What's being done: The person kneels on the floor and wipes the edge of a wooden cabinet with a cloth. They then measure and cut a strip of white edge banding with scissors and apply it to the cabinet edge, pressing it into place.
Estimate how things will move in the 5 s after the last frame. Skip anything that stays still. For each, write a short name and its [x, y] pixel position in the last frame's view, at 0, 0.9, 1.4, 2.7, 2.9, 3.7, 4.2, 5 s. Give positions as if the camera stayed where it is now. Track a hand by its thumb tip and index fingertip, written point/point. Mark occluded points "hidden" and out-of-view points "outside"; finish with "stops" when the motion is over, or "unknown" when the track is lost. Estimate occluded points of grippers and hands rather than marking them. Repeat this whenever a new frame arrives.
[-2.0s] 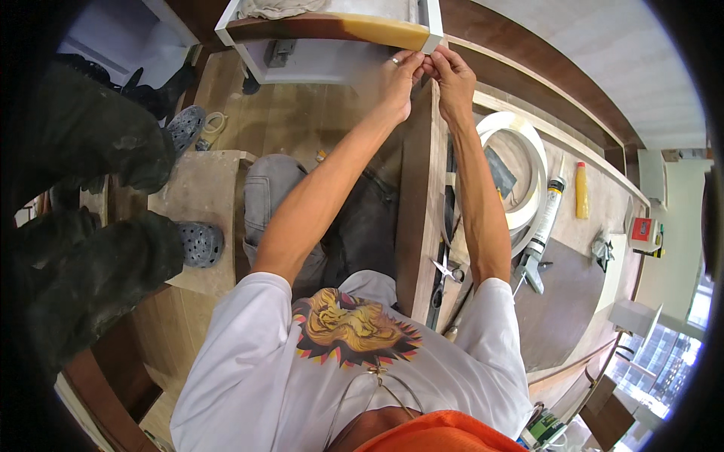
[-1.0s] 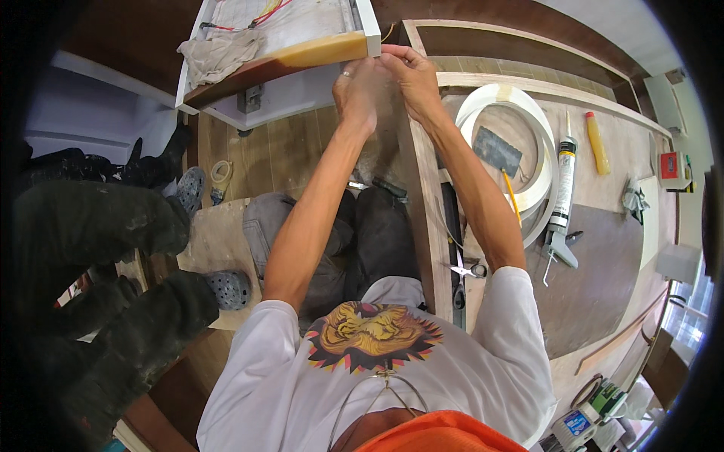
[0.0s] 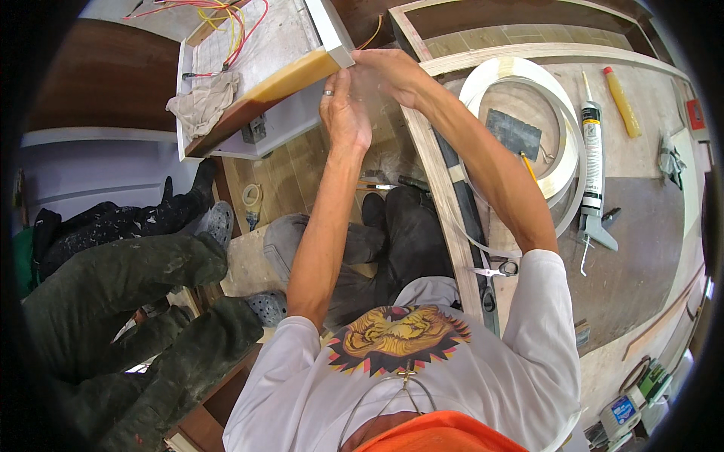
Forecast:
right hand: [352, 54]/[352, 66] [346, 54]/[352, 67] [360, 53]/[355, 64] [360, 62]/[357, 57] [362, 62]/[361, 57] [367, 60]/[364, 49] [367, 60]/[363, 49] [360, 59]/[356, 53]

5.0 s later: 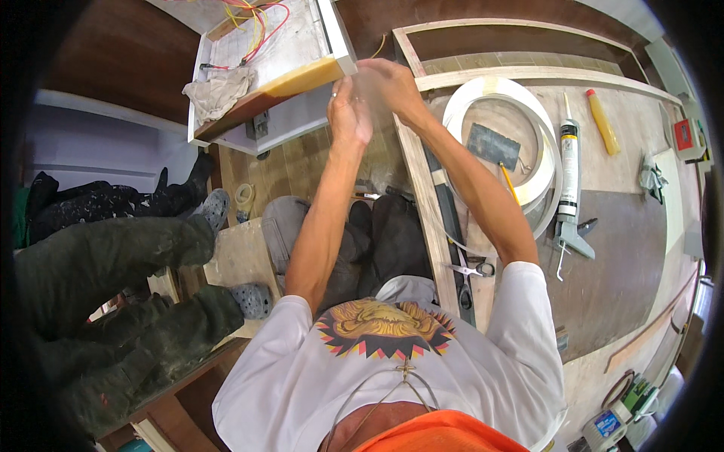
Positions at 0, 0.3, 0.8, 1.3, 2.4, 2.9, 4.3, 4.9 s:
yellow pencil: [510, 185] [510, 185] [523, 179] [385, 48] [379, 74] [378, 75] [372, 43] [380, 49]
right hand: [362, 71]/[358, 66] [459, 104]/[458, 97] [514, 166]/[525, 174] [393, 40]/[393, 40] [356, 63]/[357, 75] [360, 58]/[356, 70] [371, 32]/[369, 37] [376, 35]/[376, 46]

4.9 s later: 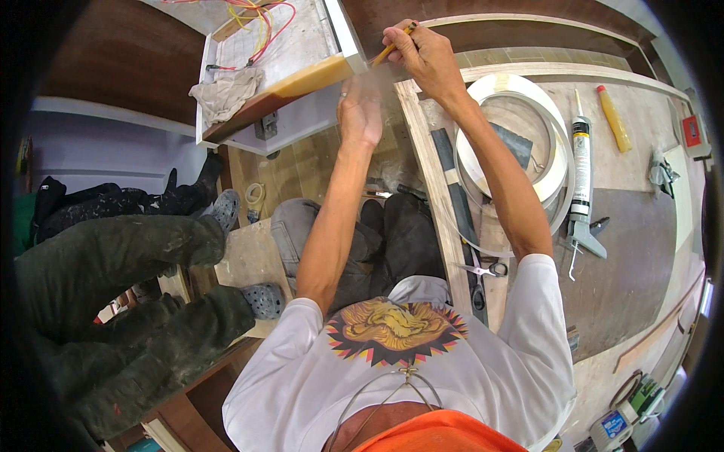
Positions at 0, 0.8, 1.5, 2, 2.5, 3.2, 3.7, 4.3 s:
small piece of white edge banding: [358, 64] [364, 62] [405, 97] [460, 154] [458, 189] [442, 192] [432, 198] [433, 203]
yellow pencil: [391, 46] [517, 160] [527, 218] stops
black-handled scissors: [484, 270] [484, 270] [484, 270] [489, 280] [547, 236] [491, 200] [450, 227] [449, 233]
left hand: [354, 77]/[355, 70] [367, 75]/[367, 69] [428, 112]/[427, 107] [452, 162]/[444, 164] [444, 197]/[442, 195] [437, 205]/[443, 199] [429, 211]/[434, 203] [431, 215]/[432, 210]
right hand: [386, 32]/[386, 43] [504, 131]/[520, 139] [514, 266]/[526, 263] [490, 289]/[502, 273] [506, 234]/[525, 210] [471, 218]/[475, 198] [433, 251]/[442, 226] [430, 258]/[440, 233]

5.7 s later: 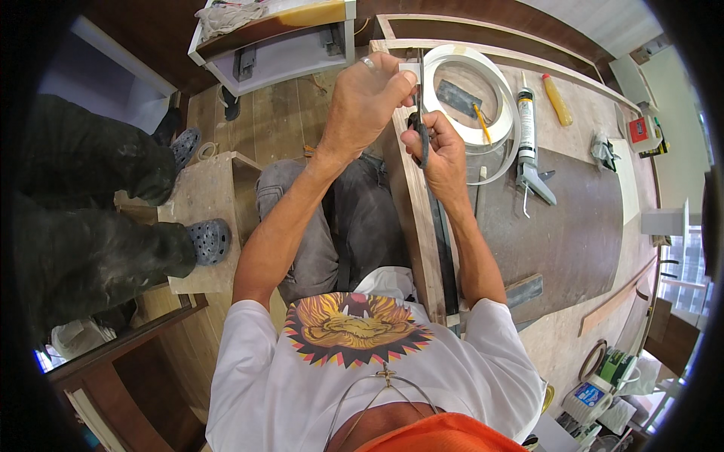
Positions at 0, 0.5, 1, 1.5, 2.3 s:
small piece of white edge banding: [409, 72] [406, 63] [411, 69] [416, 75] [398, 58]
black-handled scissors: [420, 113] [480, 82] [477, 54] [451, 54] [412, 95]
left hand: [407, 77]/[409, 85] [406, 71]/[415, 80] [371, 56]/[386, 66] [408, 76]/[409, 75] [399, 62]/[398, 61]
right hand: [401, 136]/[409, 133] [430, 91]/[455, 74] [436, 72]/[462, 53] [432, 69]/[447, 47] [390, 119]/[399, 109]

